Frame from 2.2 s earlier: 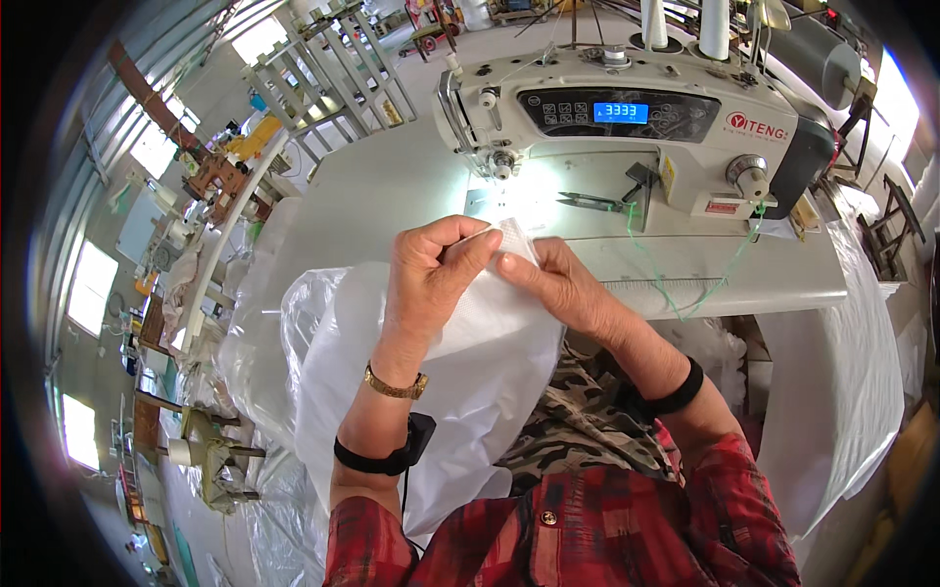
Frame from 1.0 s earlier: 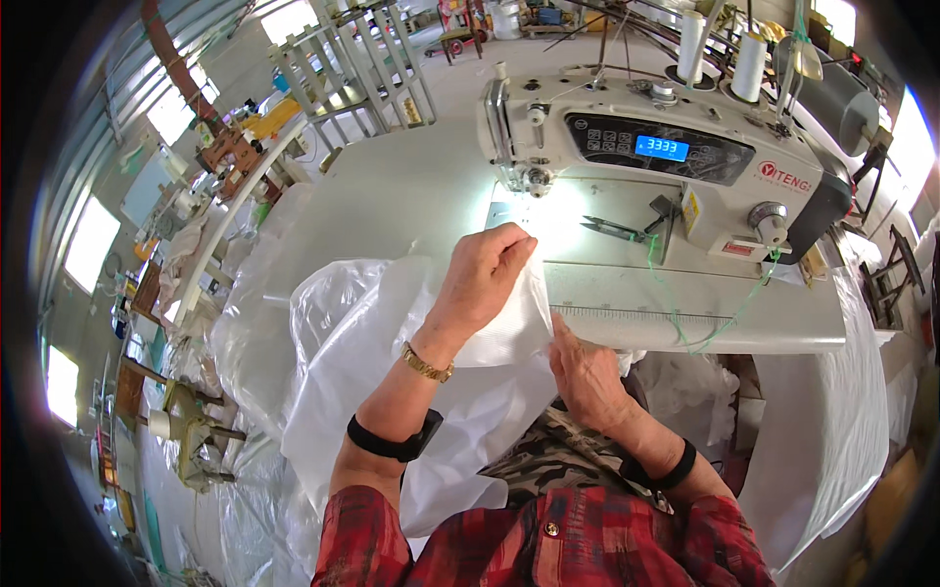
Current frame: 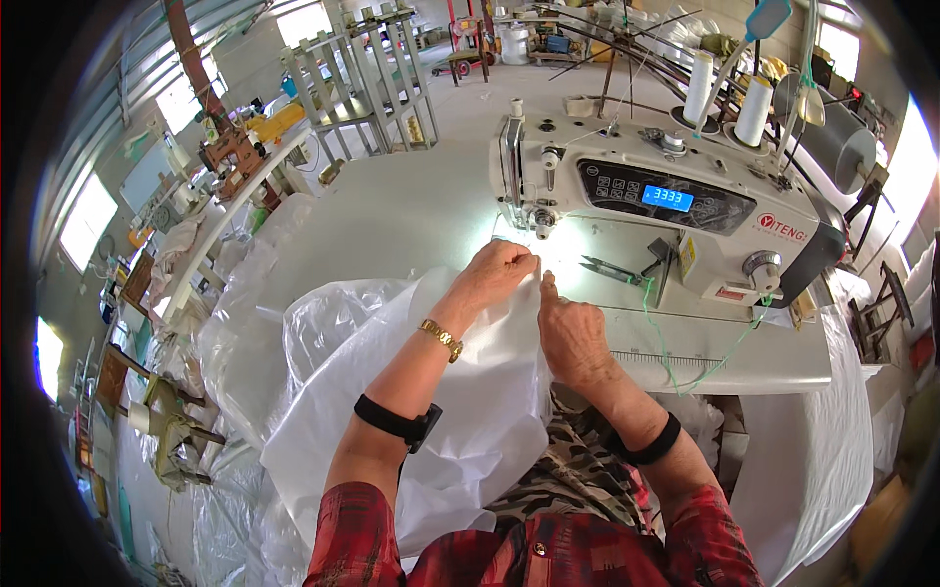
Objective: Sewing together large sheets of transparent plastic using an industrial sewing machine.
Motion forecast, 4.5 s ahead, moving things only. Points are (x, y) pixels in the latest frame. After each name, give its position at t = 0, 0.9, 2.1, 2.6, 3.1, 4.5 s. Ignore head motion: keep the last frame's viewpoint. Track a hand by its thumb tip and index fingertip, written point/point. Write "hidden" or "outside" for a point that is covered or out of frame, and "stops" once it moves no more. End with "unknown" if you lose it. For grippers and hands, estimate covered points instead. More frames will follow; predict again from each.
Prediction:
large translucent white plastic sheet: (411, 396) (401, 389) (417, 353) (416, 348) (413, 351) (400, 373)
left hand: (538, 258)/(510, 275) (527, 276)/(515, 262) (517, 299)/(518, 281) (519, 281)/(517, 270) (514, 297)/(516, 284) (436, 295)/(422, 262)
right hand: (549, 315)/(552, 273) (541, 287)/(539, 278) (540, 284)/(538, 277) (538, 241)/(550, 231) (541, 238)/(551, 228) (496, 386)/(499, 383)

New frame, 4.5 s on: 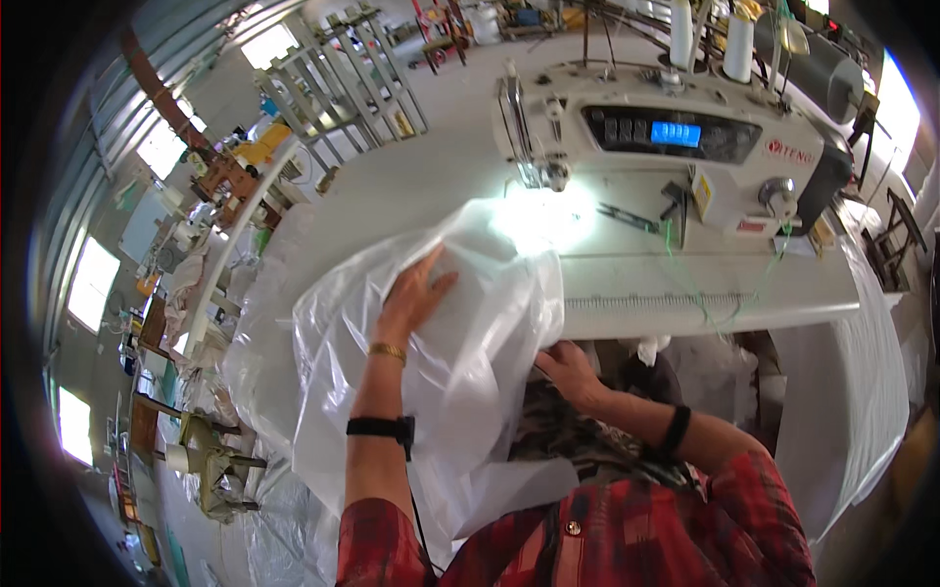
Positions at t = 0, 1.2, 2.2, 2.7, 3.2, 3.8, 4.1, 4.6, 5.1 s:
large translucent white plastic sheet: (433, 360) (450, 368) (460, 379) (454, 373) (455, 369) (439, 379) (432, 379) (437, 366) (408, 318)
left hand: (457, 274)/(437, 244) (438, 289)/(427, 259) (507, 416)/(500, 395) (539, 432)/(528, 434) (533, 422)/(524, 436) (525, 423)/(520, 424) (532, 429)/(529, 425) (461, 402)/(455, 410) (479, 432)/(475, 430)
right hand: (532, 357)/(534, 354) (573, 426)/(558, 421) (561, 402)/(565, 412) (547, 461)/(562, 455) (545, 478)/(550, 464) (609, 433)/(624, 425) (545, 471)/(555, 459) (534, 399)/(545, 370) (450, 411)/(440, 399)

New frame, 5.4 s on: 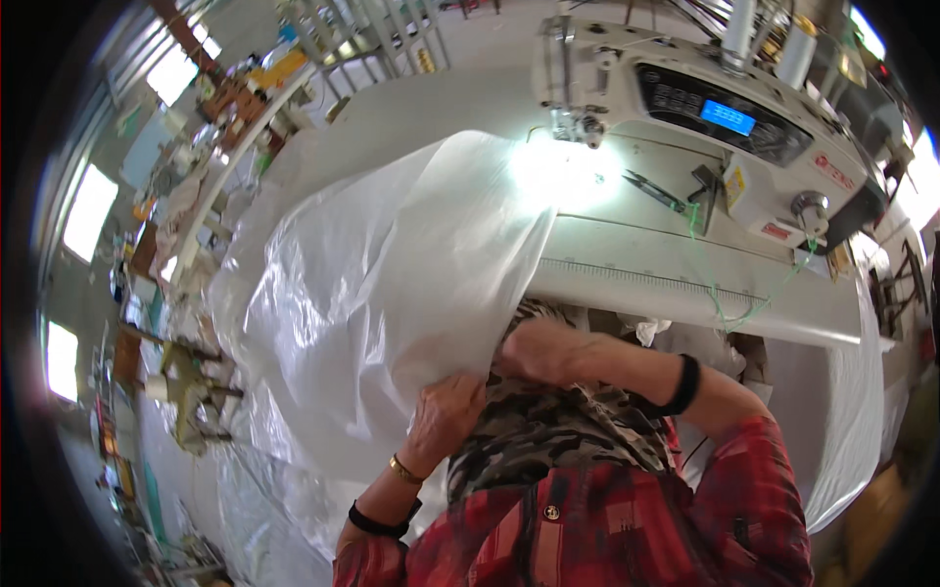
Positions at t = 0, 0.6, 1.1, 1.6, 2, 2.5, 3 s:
large translucent white plastic sheet: (394, 301) (387, 317) (382, 318) (386, 314) (392, 304) (407, 303) (409, 267)
left hand: (482, 390)/(478, 387) (496, 388)/(492, 359) (501, 366)/(496, 358) (482, 364)/(485, 344) (497, 375)/(501, 355) (530, 380)/(539, 368) (534, 306)/(535, 306)
right hand: (504, 365)/(509, 362) (523, 316)/(524, 304) (528, 318)/(532, 303) (539, 279)/(548, 257) (541, 242)/(549, 215) (544, 227)/(564, 194) (545, 243)/(562, 198)

